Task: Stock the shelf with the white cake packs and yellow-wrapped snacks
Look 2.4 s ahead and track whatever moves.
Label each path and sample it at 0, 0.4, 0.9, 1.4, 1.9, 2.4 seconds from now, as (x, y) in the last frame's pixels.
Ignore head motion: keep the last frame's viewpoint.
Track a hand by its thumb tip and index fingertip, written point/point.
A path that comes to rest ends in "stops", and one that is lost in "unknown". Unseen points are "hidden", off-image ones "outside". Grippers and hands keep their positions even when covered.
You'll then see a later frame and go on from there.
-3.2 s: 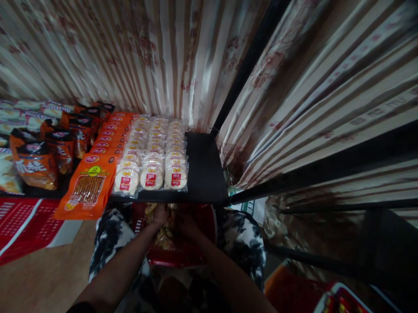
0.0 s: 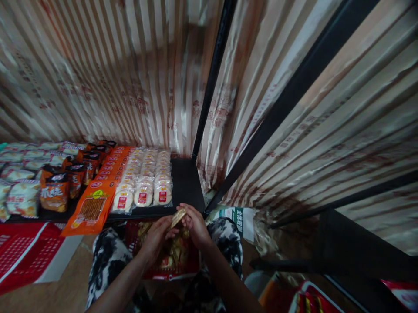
yellow-wrapped snack: (178, 217) (178, 208) (178, 208) (177, 206) (181, 196) (187, 179)
left hand: (175, 219)/(176, 218) (179, 214)/(179, 213) (176, 207)/(177, 211) (177, 199)/(173, 199) (181, 191)/(181, 191) (183, 180)/(182, 172)
right hand: (185, 207)/(181, 205) (185, 201)/(184, 199) (184, 198)/(183, 202) (184, 203)/(182, 204) (183, 203)/(183, 194) (188, 184)/(188, 180)

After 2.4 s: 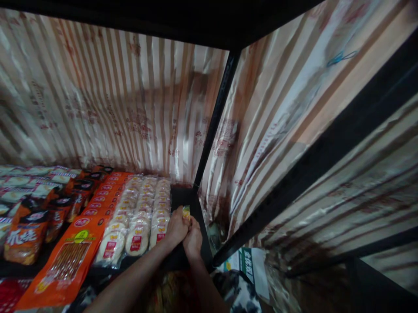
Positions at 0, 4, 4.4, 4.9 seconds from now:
yellow-wrapped snack: (186, 214) (173, 187) stops
left hand: (184, 218)/(182, 207) outside outside outside
right hand: (188, 224)/(188, 217) outside outside (174, 302)/(168, 302)

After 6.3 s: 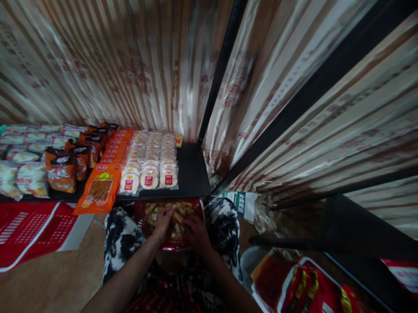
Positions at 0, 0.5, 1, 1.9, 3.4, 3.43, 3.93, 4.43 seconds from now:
yellow-wrapped snack: (178, 218) (178, 219) (180, 216) (182, 214) (183, 211) (183, 211) (186, 208) (191, 209)
left hand: (174, 208)/(172, 212) (174, 210)/(171, 210) (174, 212)/(174, 206) (175, 218)/(177, 209) (179, 218)/(180, 208) (178, 219)/(180, 208) (178, 221)/(185, 213) (183, 225)/(193, 224)
right hand: (185, 225)/(180, 225) (185, 232)/(180, 233) (187, 230)/(182, 231) (195, 225)/(187, 220) (196, 220)/(190, 216) (196, 220)/(190, 216) (196, 215)/(192, 213) (198, 212)/(192, 214)

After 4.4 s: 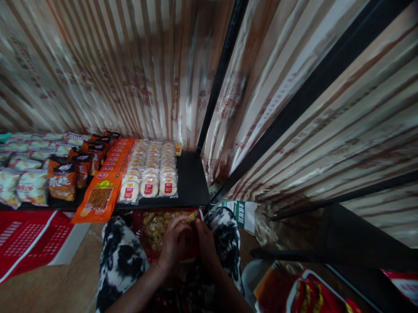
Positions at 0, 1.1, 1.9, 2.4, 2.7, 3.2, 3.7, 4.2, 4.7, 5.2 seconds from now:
yellow-wrapped snack: (190, 217) (189, 214) (190, 212) (189, 207) (189, 205) (188, 204) (188, 201) (188, 196) (191, 191) (191, 181)
left hand: (182, 234)/(192, 233) (187, 238)/(194, 227) (185, 236)/(191, 225) (182, 230)/(189, 228) (180, 224)/(189, 220) (179, 216)/(188, 214) (181, 212)/(188, 209) (184, 208)/(190, 205) (188, 202)/(194, 200) (190, 191)/(196, 189)
right hand: (197, 220)/(191, 223) (192, 217)/(187, 223) (194, 213)/(192, 218) (195, 210)/(194, 208) (194, 211)/(194, 203) (189, 212)/(189, 208) unknown

